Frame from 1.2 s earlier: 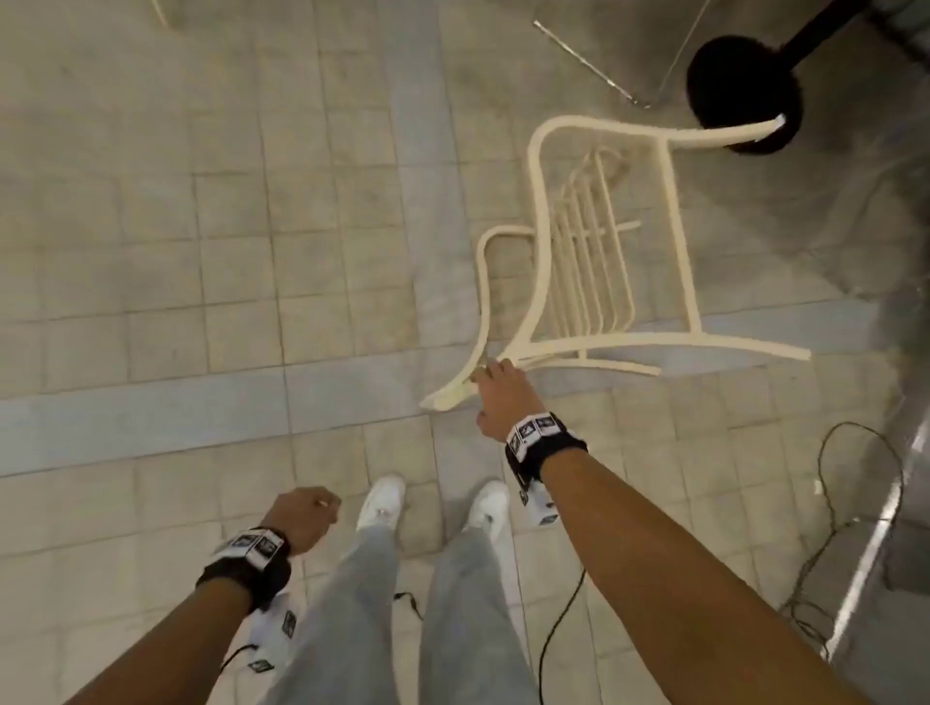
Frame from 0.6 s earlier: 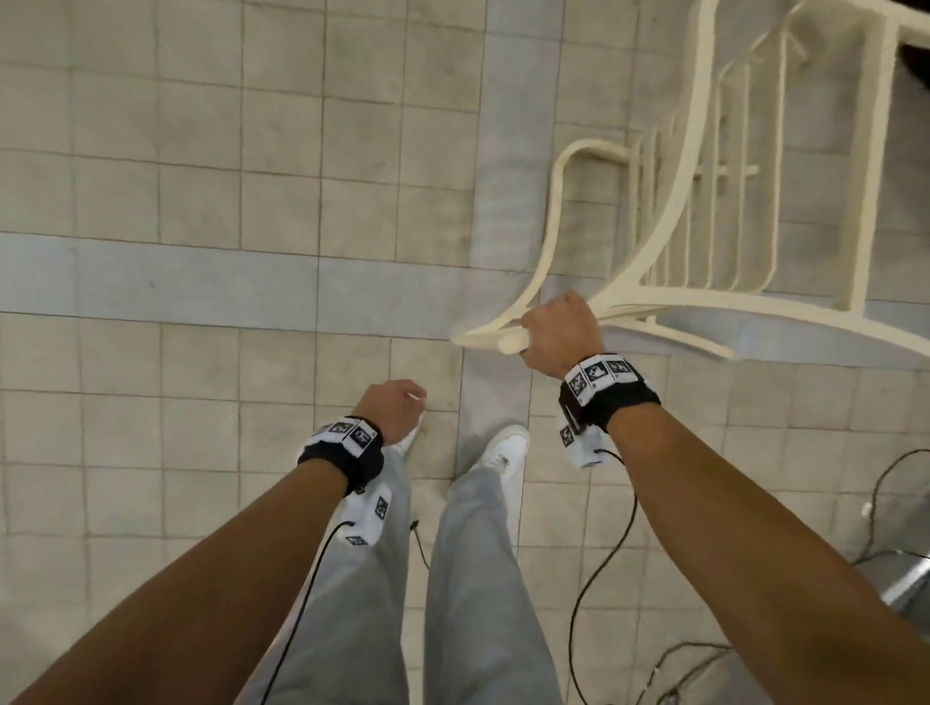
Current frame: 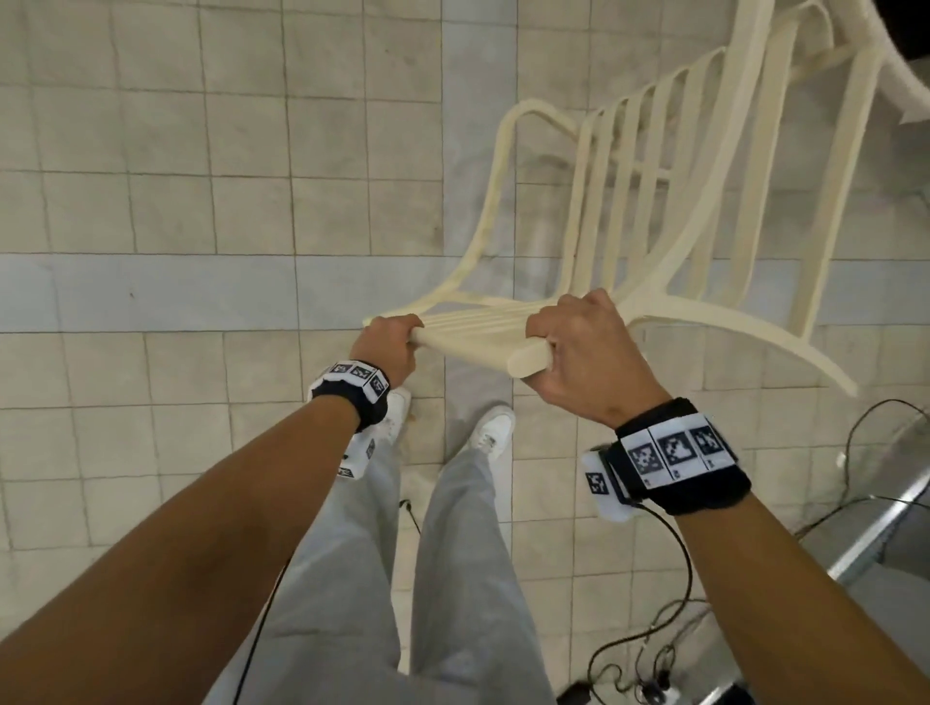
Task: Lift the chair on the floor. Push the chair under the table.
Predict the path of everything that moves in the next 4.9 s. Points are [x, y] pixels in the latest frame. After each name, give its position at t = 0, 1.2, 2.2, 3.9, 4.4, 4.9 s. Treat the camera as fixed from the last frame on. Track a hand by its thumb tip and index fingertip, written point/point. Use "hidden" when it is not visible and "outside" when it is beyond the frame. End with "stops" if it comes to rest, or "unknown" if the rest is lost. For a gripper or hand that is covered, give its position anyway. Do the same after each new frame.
cream slatted armchair: [654, 233] [808, 324] [807, 395] [882, 343] outside outside
left hand: [414, 345]/[422, 337] [519, 380]/[539, 374] [654, 421]/[657, 408] unknown
right hand: [521, 364]/[534, 357] [927, 534]/[892, 496] [790, 579]/[775, 559] [743, 430]/[766, 445] [861, 289]/[872, 298] outside

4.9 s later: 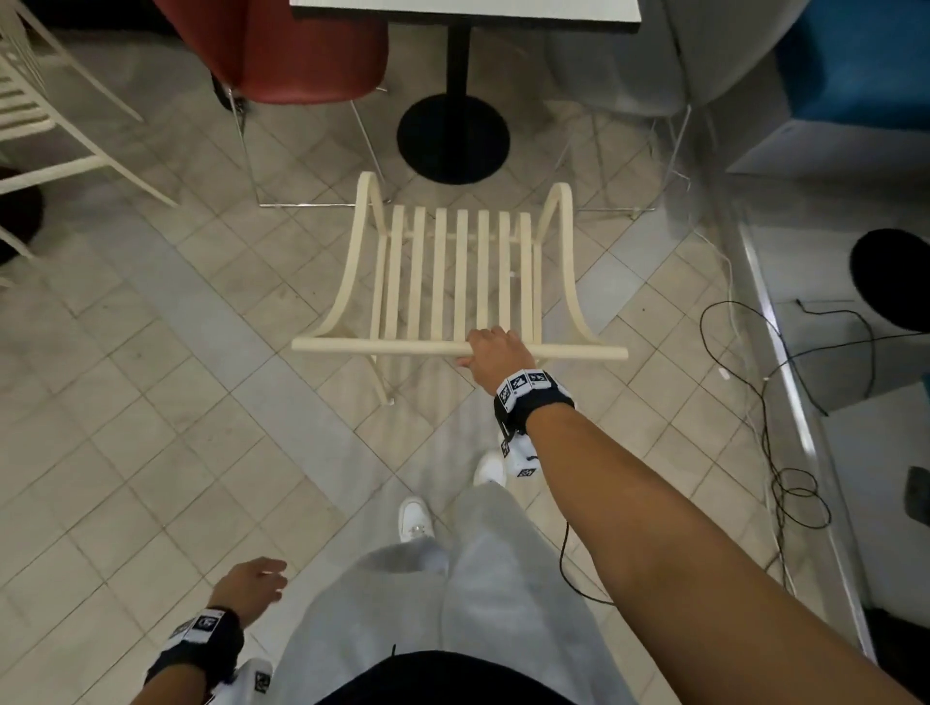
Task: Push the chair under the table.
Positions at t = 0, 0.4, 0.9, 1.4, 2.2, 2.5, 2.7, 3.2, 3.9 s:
cream slatted armchair: [458, 288] [463, 245] [472, 232] [468, 165] [465, 126] [470, 113] [473, 101] [477, 85] [480, 74]
left hand: [274, 585]/[285, 578] [385, 349]/[385, 335] [457, 306]/[438, 301] [462, 229]/[444, 233] [417, 188]/[412, 181] [420, 170]/[413, 166] [427, 153]/[418, 152] [434, 136]/[425, 133] [438, 124]/[428, 122]
right hand: [457, 355]/[477, 347] [462, 316]/[482, 307] [485, 307]/[503, 302] [489, 229]/[505, 226] [527, 198]/[531, 188] [529, 181]/[534, 177] [533, 164]/[537, 163] [540, 140]/[546, 139] [546, 127]/[552, 126]

